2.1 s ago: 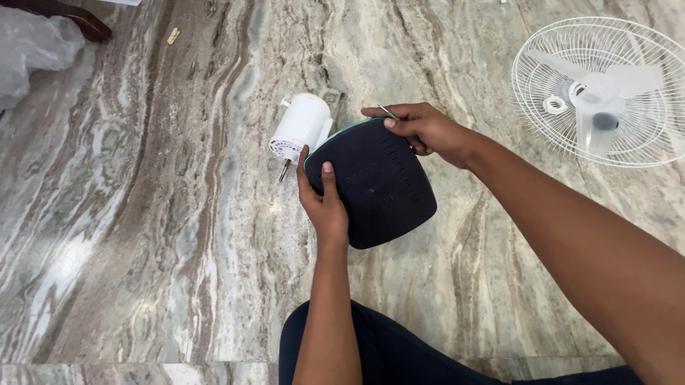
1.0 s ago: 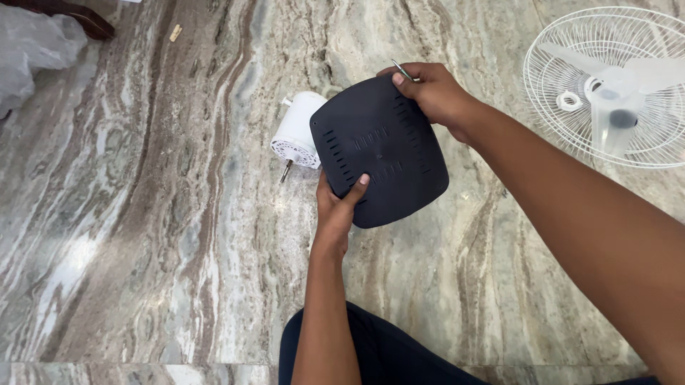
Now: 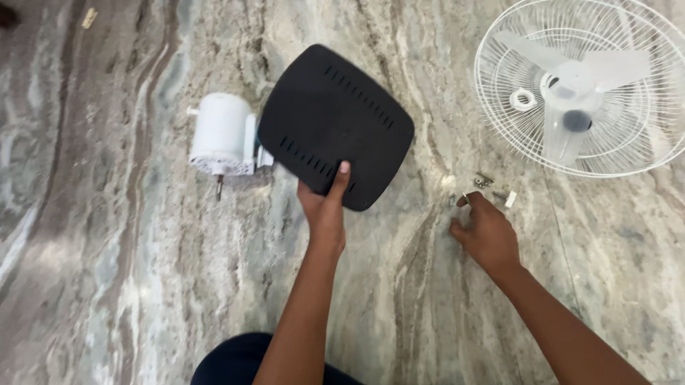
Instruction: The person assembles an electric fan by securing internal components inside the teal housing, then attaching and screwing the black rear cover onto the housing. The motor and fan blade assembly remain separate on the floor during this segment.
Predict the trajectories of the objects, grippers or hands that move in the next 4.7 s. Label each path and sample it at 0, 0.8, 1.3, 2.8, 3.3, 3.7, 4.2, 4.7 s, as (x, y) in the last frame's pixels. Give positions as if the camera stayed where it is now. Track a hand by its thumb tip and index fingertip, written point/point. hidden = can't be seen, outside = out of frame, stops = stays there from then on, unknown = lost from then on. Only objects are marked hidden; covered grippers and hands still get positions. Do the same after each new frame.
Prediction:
teal fan base with black cover: (336, 127) (324, 136) (339, 137) (348, 149) (351, 152) (332, 138) (334, 139) (338, 142)
green-handled screwdriver: (469, 203) (451, 210) (453, 204) (428, 223) (412, 228) (431, 210) (420, 213) (412, 213)
left hand: (346, 166)/(322, 154) (343, 177)/(315, 162) (361, 182)/(349, 165) (370, 194)/(366, 178) (377, 198)/(369, 180) (363, 192)/(345, 169) (359, 194)/(337, 170) (364, 197)/(336, 176)
right hand: (454, 224)/(461, 207) (450, 216)/(449, 210) (429, 208)/(429, 205) (404, 226)/(401, 217) (407, 228)/(402, 211) (426, 214)/(421, 201) (413, 220)/(407, 209) (414, 221)/(409, 210)

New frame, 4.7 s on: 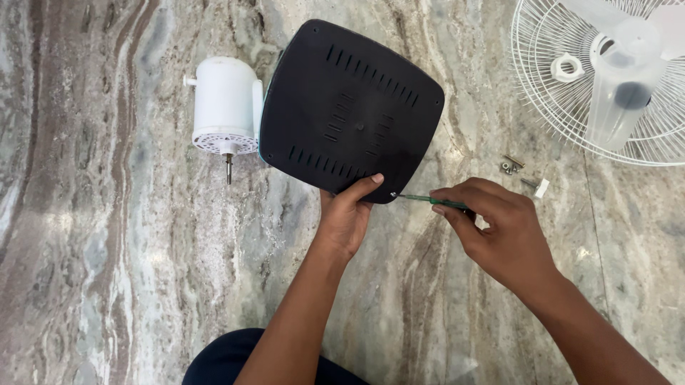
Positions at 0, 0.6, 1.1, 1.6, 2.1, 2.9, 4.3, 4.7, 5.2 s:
green-handled screwdriver: (437, 201) (434, 203) (433, 204) (432, 206) (425, 206) (422, 201) (426, 206) stops
right hand: (439, 211)/(433, 198) (435, 213)/(429, 200) (428, 214)/(430, 202) (435, 222)/(435, 204) (426, 216)/(429, 202) (432, 215)/(426, 201) (421, 216)/(424, 198) stops

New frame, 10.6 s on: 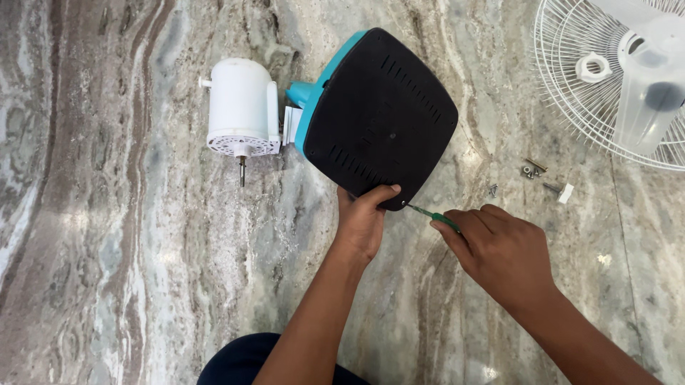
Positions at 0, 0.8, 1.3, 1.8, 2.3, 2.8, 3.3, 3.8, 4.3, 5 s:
teal fan base with black cover: (377, 119) (382, 122) (380, 121) (379, 122) (379, 121) (399, 110) (390, 107) (395, 108) (397, 112) (399, 114)
green-handled screwdriver: (438, 217) (438, 221) (436, 219) (437, 220) (437, 220) (437, 224) (428, 232) (424, 228) (428, 237) (416, 230)
small silver screw: (404, 203) (404, 207) (403, 207) (402, 206) (400, 206) (390, 205) (383, 212) (387, 212) stops
left hand: (397, 188)/(371, 162) (399, 191)/(377, 166) (398, 191)/(369, 168) (399, 190)/(377, 165) (396, 191)/(374, 168) (385, 169)/(389, 156) (357, 174)/(373, 159) (363, 174)/(376, 159) (365, 175)/(378, 164) (369, 178)/(377, 163)
right hand: (436, 226)/(453, 222) (440, 231)/(447, 217) (437, 227)/(444, 220) (435, 229)/(447, 222) (434, 228)/(446, 223) (435, 231)/(441, 214) (430, 241)/(431, 228) (434, 241)/(432, 227) (430, 246)/(427, 227) (422, 244)/(423, 228)

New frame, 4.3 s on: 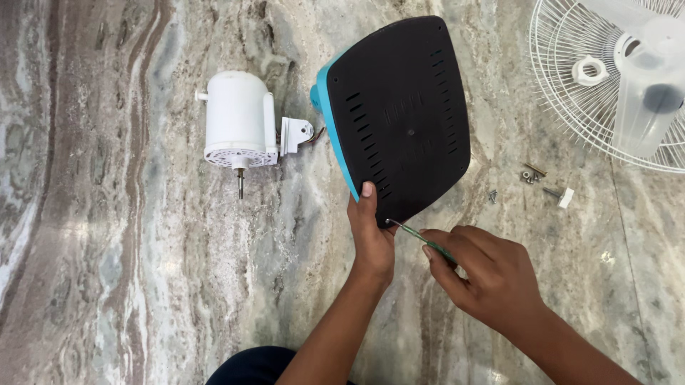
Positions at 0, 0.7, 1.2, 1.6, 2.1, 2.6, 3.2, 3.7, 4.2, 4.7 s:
teal fan base with black cover: (394, 118) (396, 120) (401, 126) (405, 129) (405, 127) (408, 135) (410, 137) (411, 134) (402, 122) (379, 103)
green-handled screwdriver: (428, 243) (416, 236) (414, 238) (417, 239) (415, 234) (415, 241) (419, 244) (422, 249) (424, 236) (428, 229)
small silver screw: (387, 221) (388, 221) (391, 224) (393, 225) (391, 223) hidden hidden hidden (389, 220) (375, 208)
left hand: (364, 182)/(377, 169) (368, 185)/(375, 168) (377, 190)/(382, 173) (383, 191)/(381, 172) (381, 186)/(386, 172) (386, 190)/(394, 178) (389, 196)/(393, 182) (389, 197)/(393, 181) (370, 184)/(381, 170) (334, 174)/(377, 150)
right hand: (430, 252)/(427, 233) (423, 250)/(423, 234) (422, 247)/(418, 244) (426, 236)/(417, 248) (426, 254)/(426, 232) (426, 260)/(428, 246) (426, 246)/(413, 252) (430, 245)/(420, 262) (439, 228)/(423, 249) (438, 249)/(422, 221)

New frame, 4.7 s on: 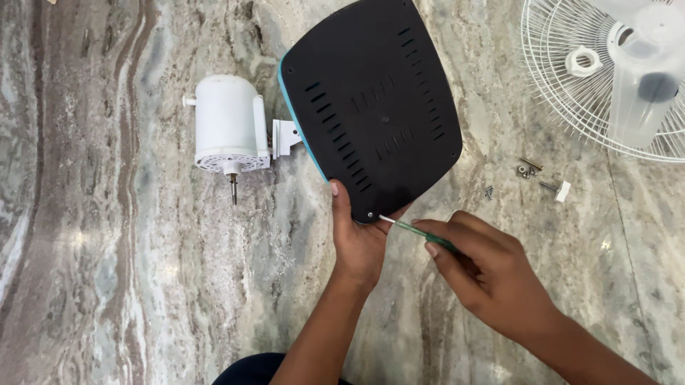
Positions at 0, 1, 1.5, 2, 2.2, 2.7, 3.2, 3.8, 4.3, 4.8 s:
teal fan base with black cover: (370, 109) (387, 119) (397, 127) (398, 128) (400, 128) (386, 122) (391, 125) (394, 119) (342, 116) (296, 110)
green-handled screwdriver: (424, 234) (404, 232) (406, 231) (414, 238) (418, 236) (422, 239) (422, 236) (420, 234) (537, 177) (530, 189)
small silver screw: (370, 215) (382, 221) (388, 221) (383, 221) (381, 221) (375, 221) (380, 219) (381, 217) (338, 215) hidden
left hand: (328, 183)/(371, 156) (354, 192)/(375, 168) (373, 189)/(380, 171) (376, 193)/(379, 170) (377, 195)/(380, 169) (350, 187)/(371, 171) (354, 186)/(372, 171) (360, 186)/(369, 172) (301, 187)/(327, 162) (293, 174)/(297, 162)
right hand: (435, 253)/(418, 226) (432, 257)/(414, 227) (436, 257)/(415, 229) (419, 251)/(413, 236) (426, 241)/(415, 233) (432, 250)/(422, 225) (435, 253)/(425, 229) (432, 251)/(424, 229) (541, 161)/(529, 167) (516, 186)/(511, 198)

